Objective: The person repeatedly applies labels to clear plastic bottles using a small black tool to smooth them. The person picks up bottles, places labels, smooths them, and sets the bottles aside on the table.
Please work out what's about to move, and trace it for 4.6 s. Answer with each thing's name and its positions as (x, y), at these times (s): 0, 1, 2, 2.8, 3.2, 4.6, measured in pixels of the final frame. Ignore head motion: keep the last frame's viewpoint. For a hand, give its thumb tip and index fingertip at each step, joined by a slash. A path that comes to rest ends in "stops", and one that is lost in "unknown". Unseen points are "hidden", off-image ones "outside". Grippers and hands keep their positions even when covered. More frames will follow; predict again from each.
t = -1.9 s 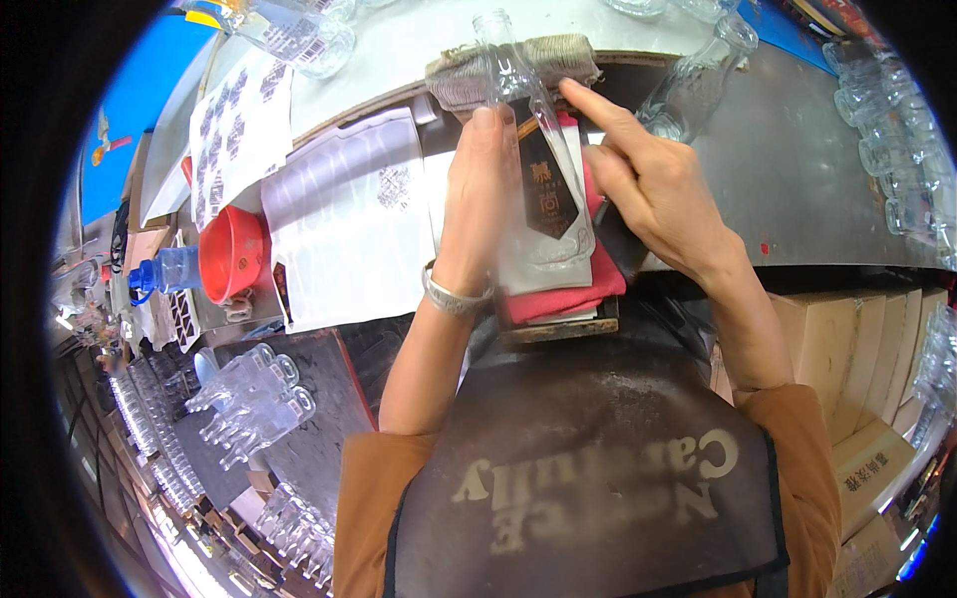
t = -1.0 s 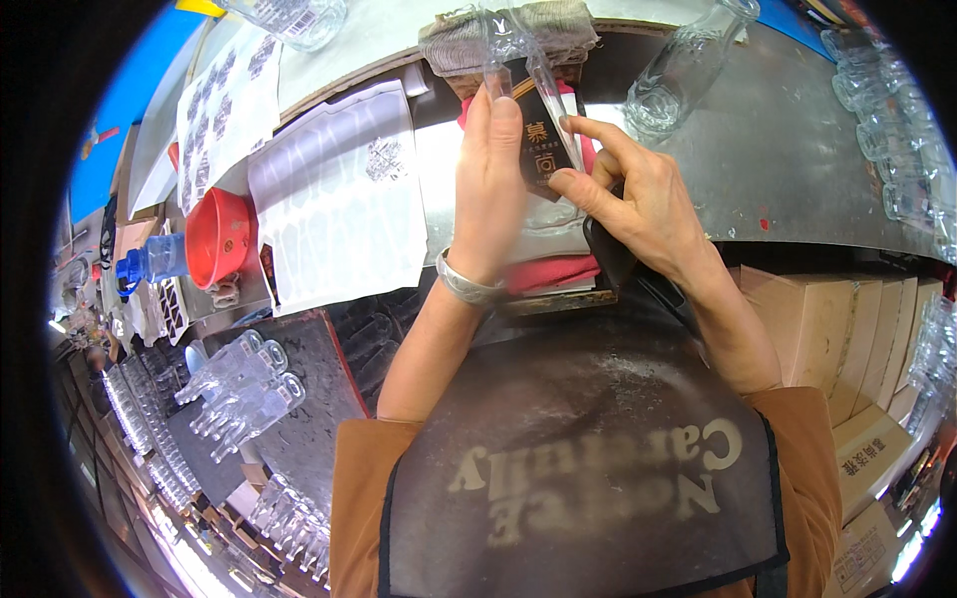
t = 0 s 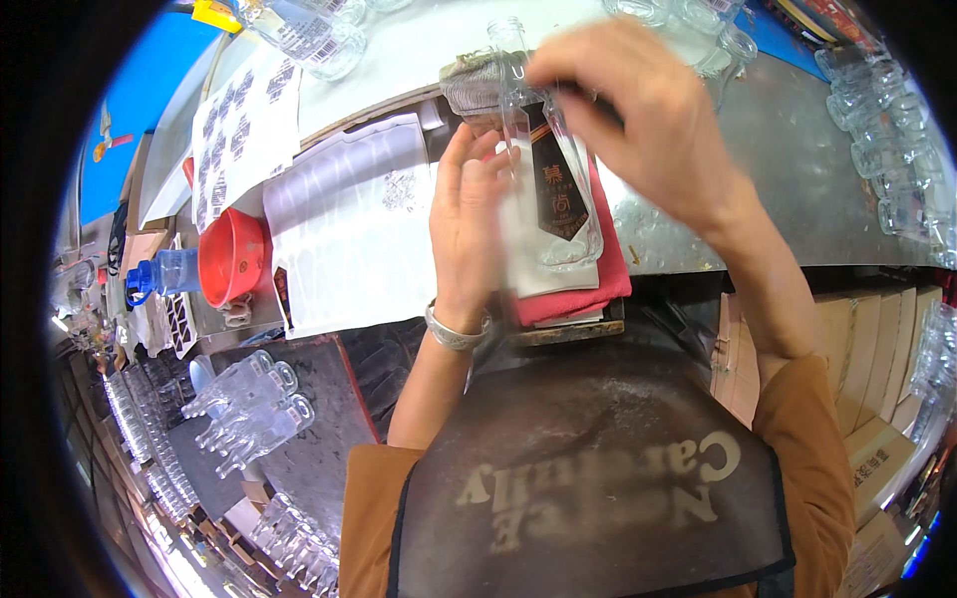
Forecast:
black smoothing scraper: (595, 105) (591, 110) (565, 162) hidden hidden hidden
left hand: (468, 161)/(463, 131) (510, 100)/(545, 117) (573, 269)/(485, 161) (567, 253)/(506, 166) (563, 259)/(511, 171) (247, 200)/(244, 189)
right hand: (569, 123)/(539, 103) (611, 103)/(616, 76) (586, 167)/(563, 136) (611, 240)/(607, 209) (604, 249)/(606, 208) (628, 256)/(626, 199)

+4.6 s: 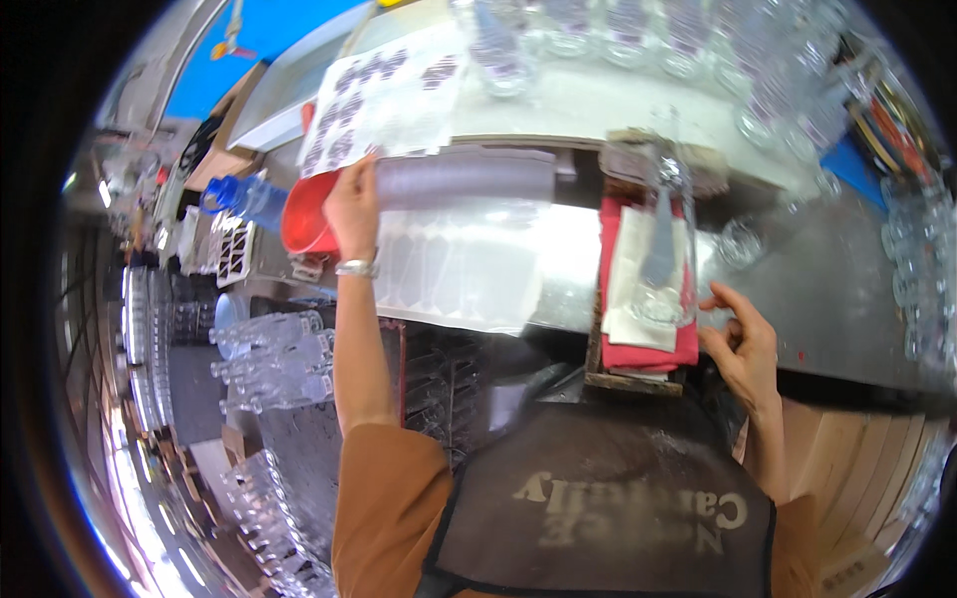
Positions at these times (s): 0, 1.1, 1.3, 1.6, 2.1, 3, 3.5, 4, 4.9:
black smoothing scraper: hidden hidden (698, 337) (700, 338) (698, 336) (697, 334) (696, 333) (717, 299) (648, 213)
transparent barcode label: hidden (674, 239) (673, 243) (673, 244) (673, 244) (674, 247) (675, 246) (679, 247) (674, 262)
left hand: (367, 169)/(367, 159) (648, 271)/(660, 213) (648, 264)/(659, 209) (650, 267)/(659, 212) (653, 269)/(660, 210) (655, 270)/(662, 212) (655, 271)/(663, 210) (657, 277)/(655, 207) (655, 324)/(601, 225)
right hand: (701, 333)/(711, 285) (678, 269)/(684, 232) (678, 270)/(681, 238) (681, 270)/(680, 240) (677, 266)/(683, 229) (677, 267)/(680, 236) (678, 265)/(681, 234) (725, 243)/(704, 235) (662, 250)/(655, 235)

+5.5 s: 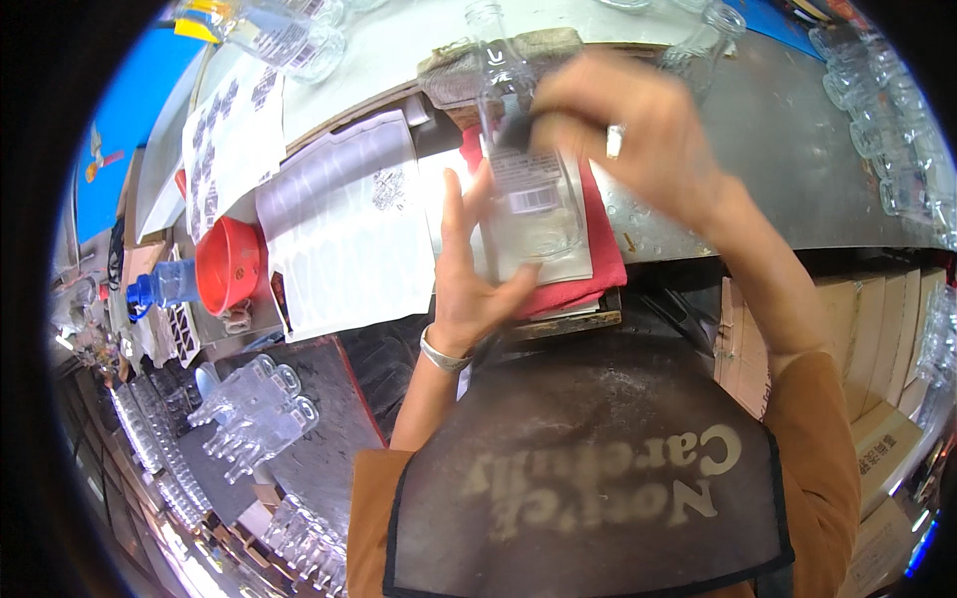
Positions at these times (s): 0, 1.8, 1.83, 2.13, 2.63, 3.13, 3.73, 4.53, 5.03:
clear bottle: (522, 149) (526, 191) (524, 200) (298, 4) outside (357, 3) stops
clear bottle: (700, 52) (700, 52) (700, 52) (700, 52) (700, 52) (647, 123) (525, 158) (537, 147) (537, 147)
black smoothing scraper: (531, 129) (631, 286) (630, 287) (666, 262) (766, 147) (779, 160) (620, 304) (660, 278) (650, 259)
black tie-shaped label: (279, 297) (279, 297) (279, 297) (279, 297) (279, 297) (279, 297) (279, 297) (279, 297) (315, 291)
transparent barcode label: (526, 176) (526, 197) (525, 209) (328, 26) (359, 6) stops
left hand: (529, 259)/(443, 168) (498, 45)/(426, 1) (484, 59)/(415, 14) unknown
right hand: (559, 152)/(552, 123) (623, 305)/(614, 274) (627, 301)/(620, 271) (682, 256)/(675, 207) (754, 47)/outside outside (573, 236)/(570, 167) (642, 201)/(630, 156) (638, 176)/(623, 150)

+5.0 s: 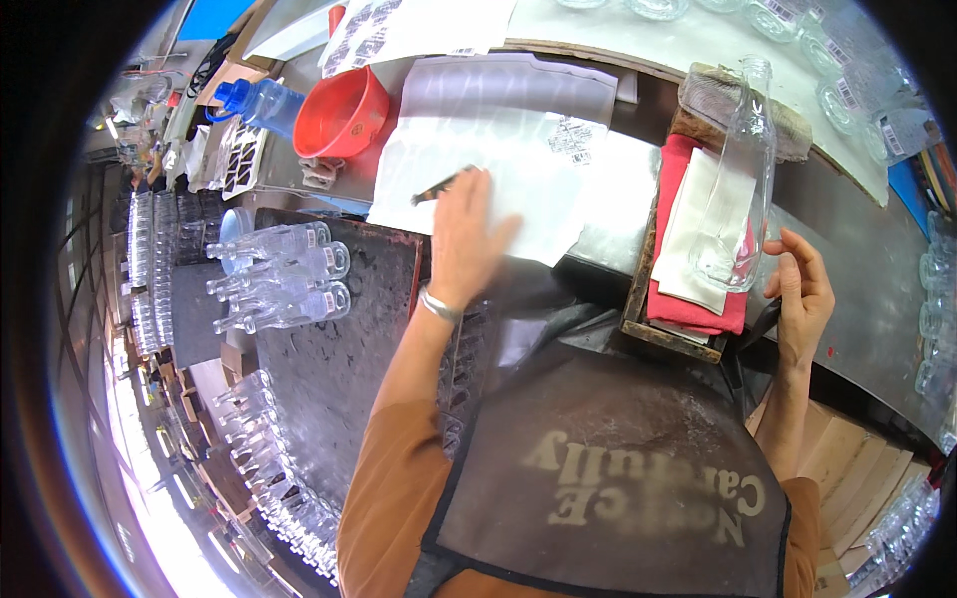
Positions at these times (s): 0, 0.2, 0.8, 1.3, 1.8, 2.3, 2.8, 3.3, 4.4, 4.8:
black smoothing scraper: (760, 324) (760, 324) hidden hidden (744, 315) (740, 313) hidden hidden (744, 326) (746, 327)
black tie-shaped label: (440, 188) (460, 205) (754, 135) (775, 202) (774, 196) (776, 192) (764, 206) (755, 205) (767, 205) (769, 206)
left hand: (514, 218)/(482, 173) (489, 256)/(482, 208) (687, 144)/(693, 123) (719, 285)/(736, 259) (724, 201)/(743, 133) (731, 201)/(753, 140) (719, 242)/(693, 162) (701, 230)/(691, 158) (721, 200)/(737, 134) (721, 200)/(738, 134)
right hand: (785, 256)/(781, 229) (787, 254)/(781, 231) (720, 289)/(752, 226) (732, 290)/(748, 231) (730, 235)/(758, 184) (727, 236)/(759, 185) (748, 241)/(746, 206) (735, 245)/(740, 210) (738, 245)/(741, 208) (751, 236)/(742, 205)

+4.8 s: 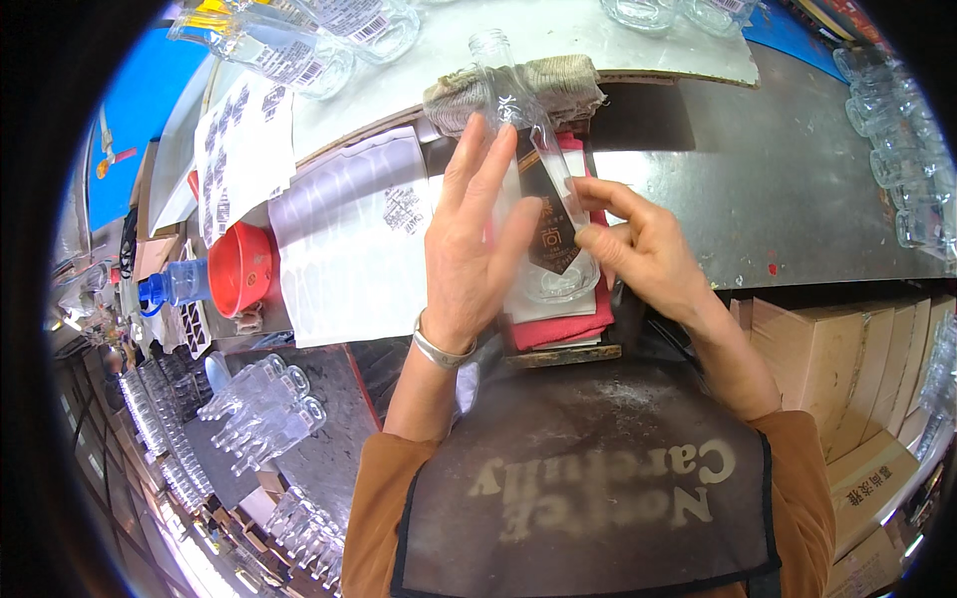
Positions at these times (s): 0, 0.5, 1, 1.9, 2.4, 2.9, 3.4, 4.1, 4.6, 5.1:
clear bottle: (538, 182) (541, 188) (544, 184) (541, 178) (546, 176) (523, 167) (530, 185) (543, 185) stops
black smoothing scraper: (628, 314) (548, 98) (540, 54) (565, 66) (545, 67) (536, 247) (578, 164) (619, 235) (622, 217) (639, 231)
black tie-shaped label: (546, 206) (553, 213) (557, 207) (548, 198) (564, 188) (525, 180) (535, 199) (555, 211) stops
left hand: (532, 205)/(507, 130) (535, 208)/(473, 120) (537, 198)/(455, 114) (466, 126)/(511, 129) (508, 238)/(444, 154) (549, 292)/(463, 192) (549, 293)/(474, 194) (504, 126)/(527, 153) (491, 112)/(532, 157) (487, 103)/(524, 155)
right hand: (586, 220)/(575, 184) (557, 95)/(532, 62) (537, 78)/(519, 44) (572, 68)/(556, 32) (547, 77)/(526, 44) (584, 268)/(562, 260) (589, 160)/(570, 125) (533, 135)/(549, 148) (518, 111)/(552, 153) (554, 128)/(550, 154)

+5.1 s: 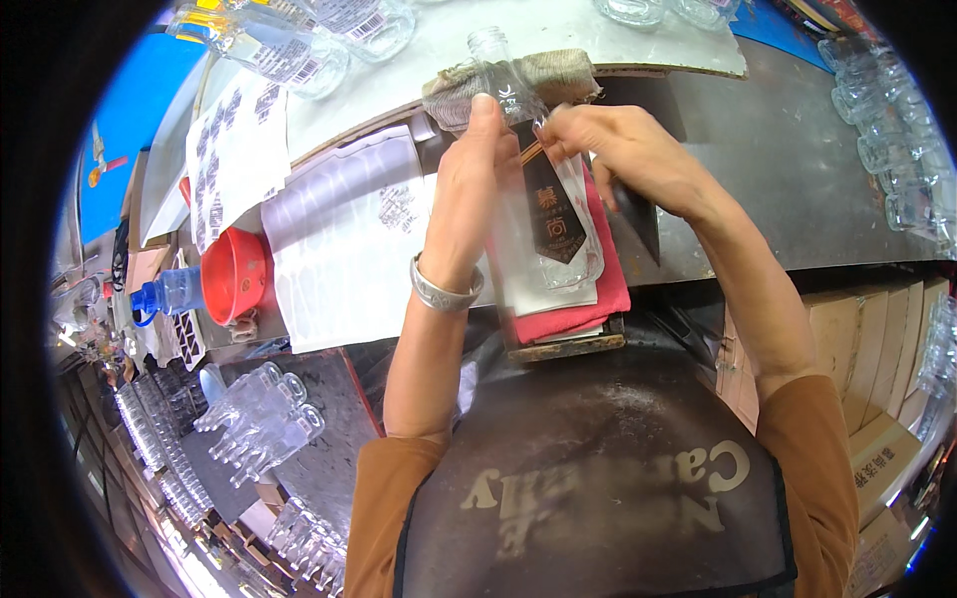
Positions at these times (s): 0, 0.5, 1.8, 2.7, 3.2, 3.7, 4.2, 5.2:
clear bottle: (541, 179) (544, 180) (529, 180) outside outside outside outside (534, 186)
black smoothing scraper: (637, 220) (581, 108) (610, 327) outside outside (875, 176) (773, 260) hidden
black tie-shaped label: (550, 202) (556, 198) (538, 195) (560, 64) outside outside outside (534, 206)
left hand: (484, 97)/(521, 149) (464, 124)/(511, 124) (567, 294)/(481, 184) (433, 245)/(452, 154) (452, 200)/(474, 155) (428, 101)/(394, 45) unknown
right hand: (552, 120)/(546, 148) (588, 101)/(575, 64) (607, 311)/(588, 300) unknown

